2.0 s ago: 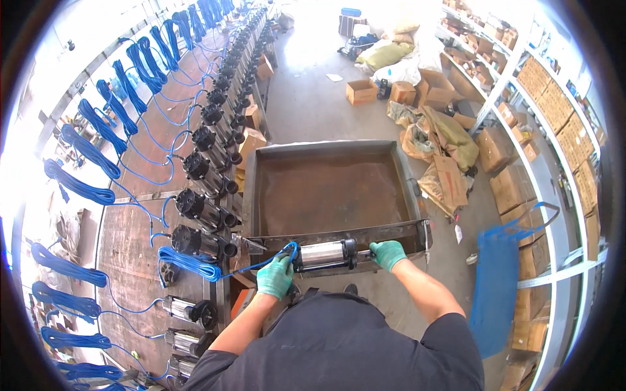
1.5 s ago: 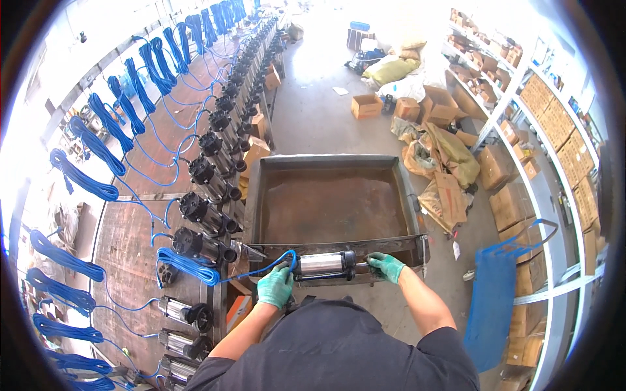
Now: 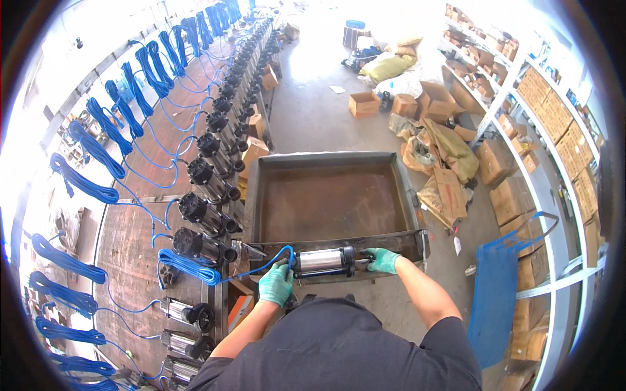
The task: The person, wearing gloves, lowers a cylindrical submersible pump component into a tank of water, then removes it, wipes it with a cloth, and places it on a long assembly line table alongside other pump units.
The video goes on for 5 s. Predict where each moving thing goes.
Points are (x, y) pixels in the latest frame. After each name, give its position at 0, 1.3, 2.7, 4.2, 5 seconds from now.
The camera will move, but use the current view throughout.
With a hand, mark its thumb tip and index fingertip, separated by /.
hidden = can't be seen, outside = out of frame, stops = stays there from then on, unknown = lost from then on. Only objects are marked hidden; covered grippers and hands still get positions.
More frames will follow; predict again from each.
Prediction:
steel and black submersible pump: (324, 261) (376, 251) (353, 254) (319, 261) (300, 269)
coiled blue power cable: (190, 267) (190, 267) (190, 267) (186, 268) (112, 301)
left hand: (293, 271)/(290, 266) (299, 240)/(316, 244) (254, 240)/(274, 237) (218, 276)/(207, 282) (145, 341)/(150, 318)
right hand: (365, 264)/(358, 258) (396, 256)/(401, 249) (388, 256)/(387, 246) (362, 245)/(362, 237) (349, 260)/(341, 252)

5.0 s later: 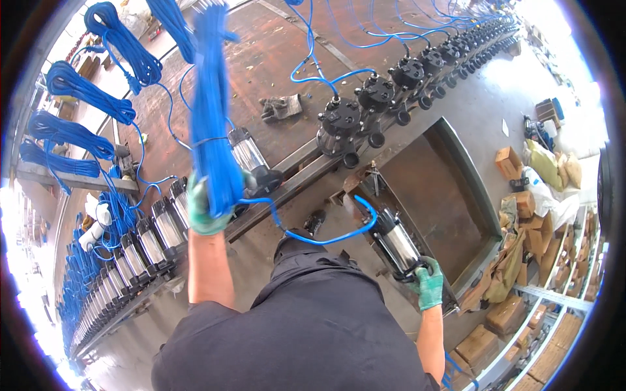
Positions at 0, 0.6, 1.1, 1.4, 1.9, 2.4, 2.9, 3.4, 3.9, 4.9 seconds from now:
steel and black submersible pump: (399, 245) (285, 134) stops
coiled blue power cable: (212, 112) (95, 142) (165, 51) outside (237, 14) outside outside outside outside outside
steel and black submersible pump: (339, 127) (339, 127) (339, 127) (339, 127) (339, 127) (339, 127) (339, 127) (339, 127) (340, 127) (399, 241)
left hand: (199, 184)/(229, 154) (112, 192)/(125, 152) (226, 126)/(216, 109) (236, 62)/(218, 49) (250, 51)/(241, 47) (232, 25)/(217, 17) (233, 18)/(226, 16) (238, 39)/(220, 28) (338, 83)/(345, 109) (384, 195)/(377, 207)
right hand: (418, 270)/(420, 257) (303, 142)/(310, 143) (363, 184)/(360, 182) (409, 227)/(405, 226) (407, 238)/(403, 236) (407, 233)/(403, 231) (403, 239)/(399, 237) (402, 249)/(398, 246) (392, 274)/(390, 272) (429, 269)/(431, 261)

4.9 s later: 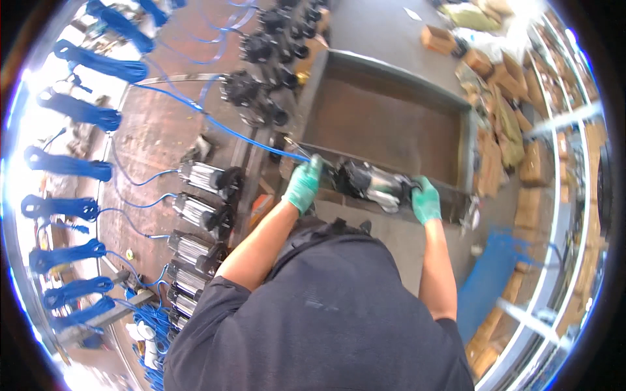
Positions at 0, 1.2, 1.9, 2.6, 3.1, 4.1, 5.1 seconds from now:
coiled blue power cable: (103, 62) (75, 75) (197, 130) stops
metal air nozzle with hose: (473, 210) (473, 210) (473, 210) (473, 210) (464, 220) (470, 215) (470, 215)
left hand: (319, 158)/(326, 172) (100, 86)/(95, 84) (325, 199)/(328, 188) (323, 180)/(323, 174) (343, 190)/(329, 171) stops
right hand: (418, 187)/(414, 179) (420, 185)/(416, 177) (417, 179)/(413, 173) (408, 185)/(415, 178) (449, 231)/(455, 234) (414, 204)/(415, 200) (418, 190)/(408, 205)

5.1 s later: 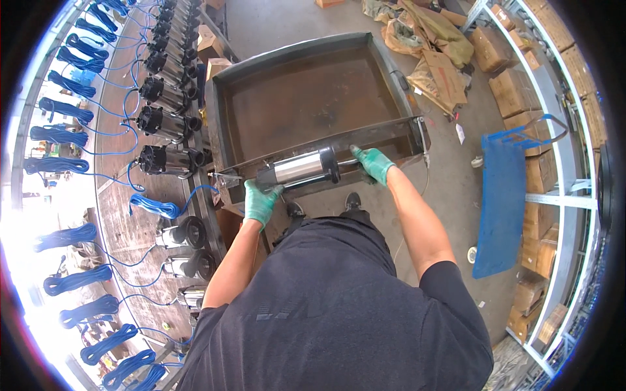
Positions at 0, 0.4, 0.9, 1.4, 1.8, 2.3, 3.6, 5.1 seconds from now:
metal air nozzle with hose: (423, 137) (423, 137) (423, 137) (423, 137) (423, 137) (423, 137) (423, 137) (378, 173)
right hand: (354, 146)/(355, 165) (357, 155)/(357, 163) (358, 145)/(355, 154) (351, 148)/(361, 160) (362, 155)/(359, 165) (362, 159)/(357, 153) (357, 164)/(357, 153) (371, 151)/(366, 154)

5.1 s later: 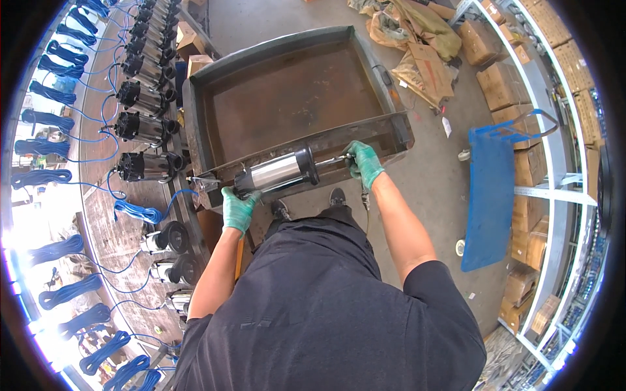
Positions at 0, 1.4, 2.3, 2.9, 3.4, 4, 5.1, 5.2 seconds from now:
steel and black submersible pump: (277, 172) (290, 168) (293, 167) (294, 167) stops
metal air nozzle with hose: (358, 174) (411, 134) (402, 136) stops
metal socket wrench: hidden hidden (213, 183) (230, 190) (233, 189) (239, 187) stops
left hand: (260, 192)/(238, 186) (266, 190)/(240, 185) (211, 179)/(207, 181) (219, 189)/(225, 189) (226, 191)/(231, 185) (237, 195)/(235, 182) (235, 191)/(234, 191) (228, 185)/(237, 188)
right hand: (352, 149)/(346, 152) (404, 117)/(410, 115) (301, 140)/(301, 136) (302, 138)/(304, 135) stops

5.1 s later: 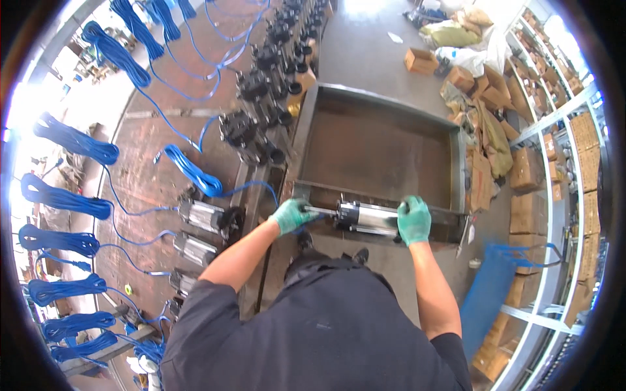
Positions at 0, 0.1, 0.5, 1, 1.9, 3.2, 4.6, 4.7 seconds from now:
steel and black submersible pump: (374, 219) (372, 219) (371, 218) (369, 218) (367, 219) (358, 216) (371, 224) (372, 224)
metal air nozzle with hose: (466, 233) (466, 233) (466, 233) (466, 233) (466, 233) (458, 229) (287, 218) (288, 217)
metal socket wrench: (316, 210) (315, 210) (314, 209) (314, 208) (312, 211) (290, 205) hidden hidden
left hand: (316, 212)/(311, 211) (309, 203)/(312, 209) (309, 211)/(301, 204) (311, 211)/(310, 206) (311, 209)/(306, 218) (285, 218)/(280, 195) (287, 195)/(290, 205) (288, 196)/(291, 206)
right hand: (404, 203)/(406, 201) (403, 203)/(404, 201) (402, 202)/(402, 201) (400, 202)/(401, 201) (400, 202)/(401, 200) (454, 235)/(461, 237) (396, 206)/(398, 204) (397, 205)/(399, 203)

